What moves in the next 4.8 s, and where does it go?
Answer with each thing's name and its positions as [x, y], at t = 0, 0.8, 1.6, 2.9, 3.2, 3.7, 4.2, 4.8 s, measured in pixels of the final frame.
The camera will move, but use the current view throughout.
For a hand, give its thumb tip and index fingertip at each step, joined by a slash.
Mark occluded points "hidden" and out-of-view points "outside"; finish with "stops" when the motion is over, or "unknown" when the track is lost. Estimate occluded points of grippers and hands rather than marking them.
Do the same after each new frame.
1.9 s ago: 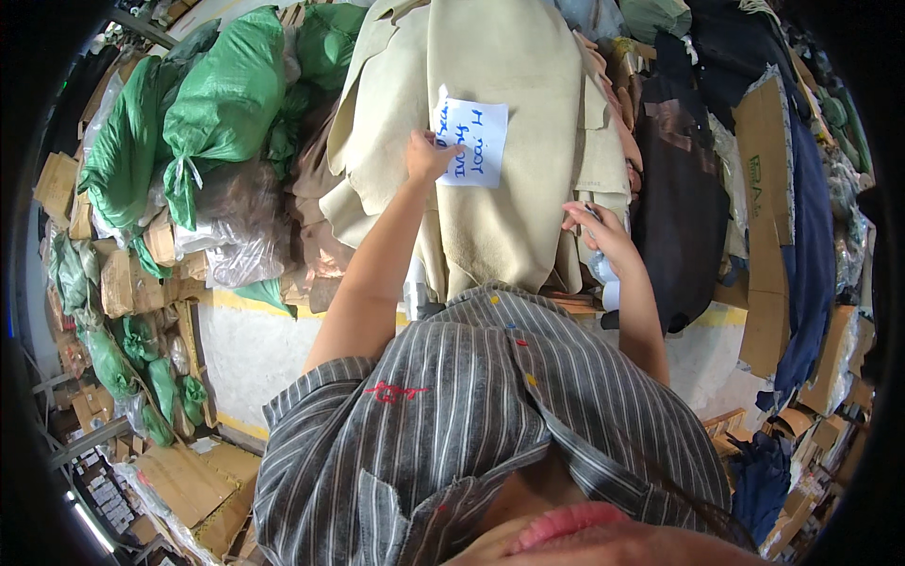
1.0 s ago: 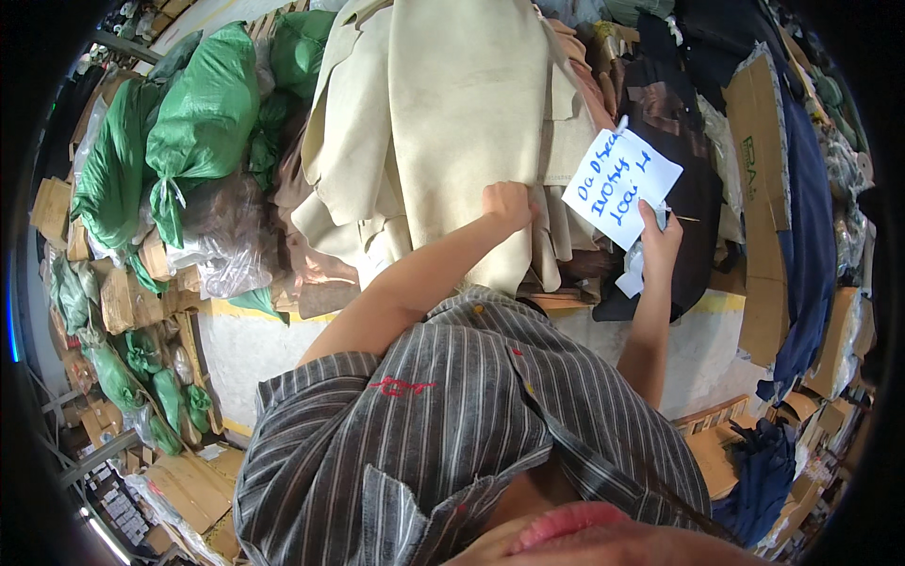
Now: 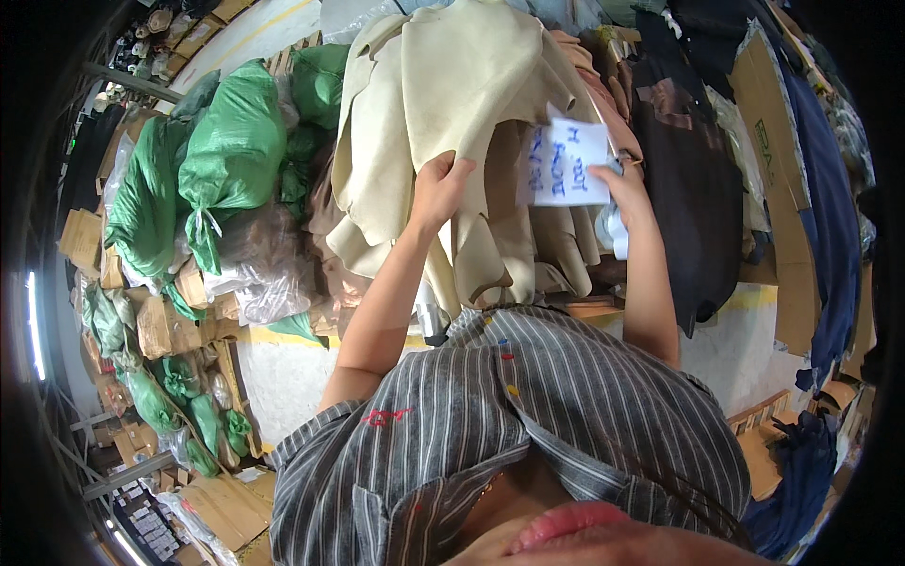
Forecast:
white paper label with blue handwriting: [567, 163] [561, 192] [608, 159] [410, 109] [412, 114] [387, 115] stops
cream leather hide: [460, 106] [475, 146] [489, 146] [487, 106] [481, 132] stops
marker bundled with paper slips: [612, 226] [590, 253] [635, 237] [419, 100] [419, 100] [419, 100] [419, 100] [462, 258]
thin yellow-tipped pen: [626, 158] hidden hidden [457, 82] [455, 100] [472, 102] [474, 133] [479, 210]
left hand: [466, 163]/[461, 180] [539, 217]/[516, 210] [436, 195]/[445, 199] [408, 113]/[400, 116] [398, 126]/[389, 125] [439, 190]/[437, 185] [484, 311]/[498, 304] [508, 264]/[532, 263]
right hand: [590, 170]/[594, 162] [558, 173]/[564, 170] [648, 165]/[648, 160] [433, 119]/[459, 116] [425, 139]/[445, 127] [437, 141]/[445, 109] [455, 115]/[463, 108] [518, 210]/[504, 209]

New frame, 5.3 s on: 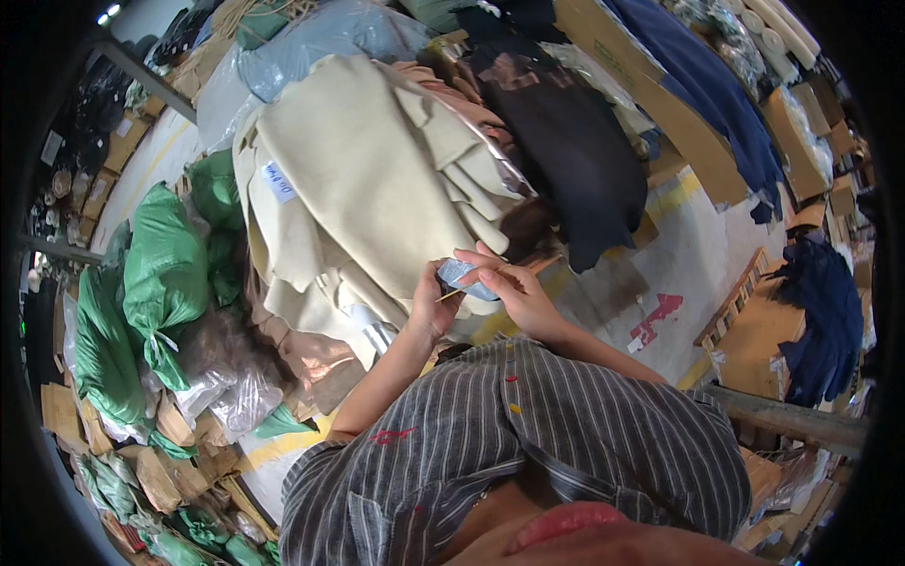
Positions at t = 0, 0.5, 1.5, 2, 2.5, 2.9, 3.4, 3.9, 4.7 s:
marker bundled with paper slips: [465, 279] [670, 318] [755, 227] [751, 185] [745, 177] [750, 181] [743, 218] [794, 238] [800, 201]
thin yellow-tipped pen: [452, 293] [712, 290] [724, 202] [725, 166] [720, 156] [728, 167] hidden hidden [783, 205]
left hand: [438, 259]/[455, 258] [633, 294]/[644, 303] [735, 238]/[736, 243] [740, 198]/[725, 188] [719, 190]/[718, 183] [736, 206]/[736, 201] [714, 229]/[713, 231] [771, 237]/[767, 243] [777, 209]/[777, 218]
right hand: [483, 273]/[462, 283] [727, 304]/[716, 295] [744, 241]/[745, 217] [733, 190]/[723, 171] [723, 183]/[717, 167] [731, 174]/[721, 170] [721, 227]/[711, 225] [781, 266]/[777, 264] [784, 212]/[781, 208]

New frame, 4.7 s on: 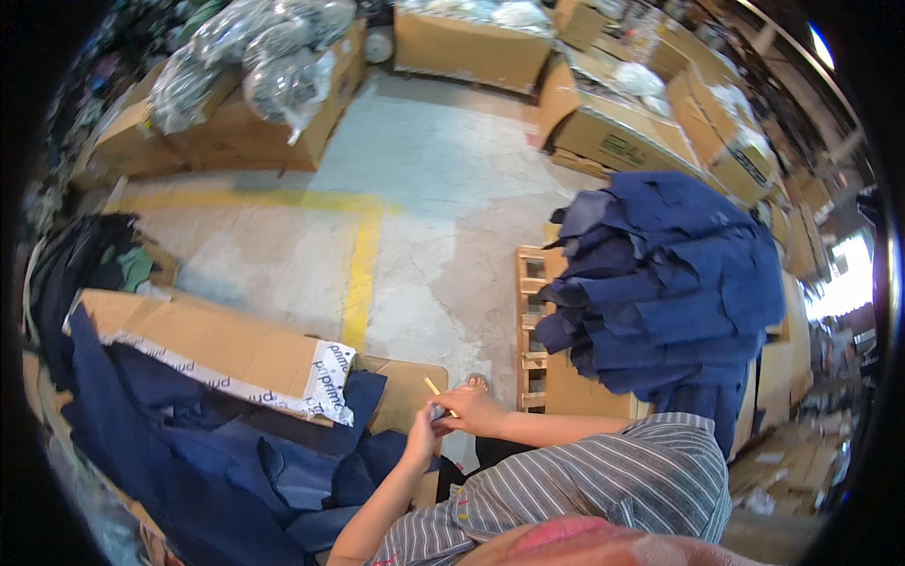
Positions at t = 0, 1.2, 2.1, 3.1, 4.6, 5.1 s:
marker bundled with paper slips: [441, 413] [488, 139] [352, 112] [167, 138] [83, 162] [66, 201]
thin yellow-tipped pen: [434, 388] [493, 118] hidden [156, 135] hidden hidden
left hand: [428, 402]/[446, 403] [479, 124]/[495, 140] [341, 107]/[357, 118] [163, 144]/[174, 143] [80, 161]/[83, 163] [65, 200]/[68, 198]
right hand: [435, 423]/[430, 404] [491, 138]/[485, 129] [341, 110]/[354, 114] [168, 130]/[164, 134] [82, 160]/[86, 161] [65, 190]/[70, 187]

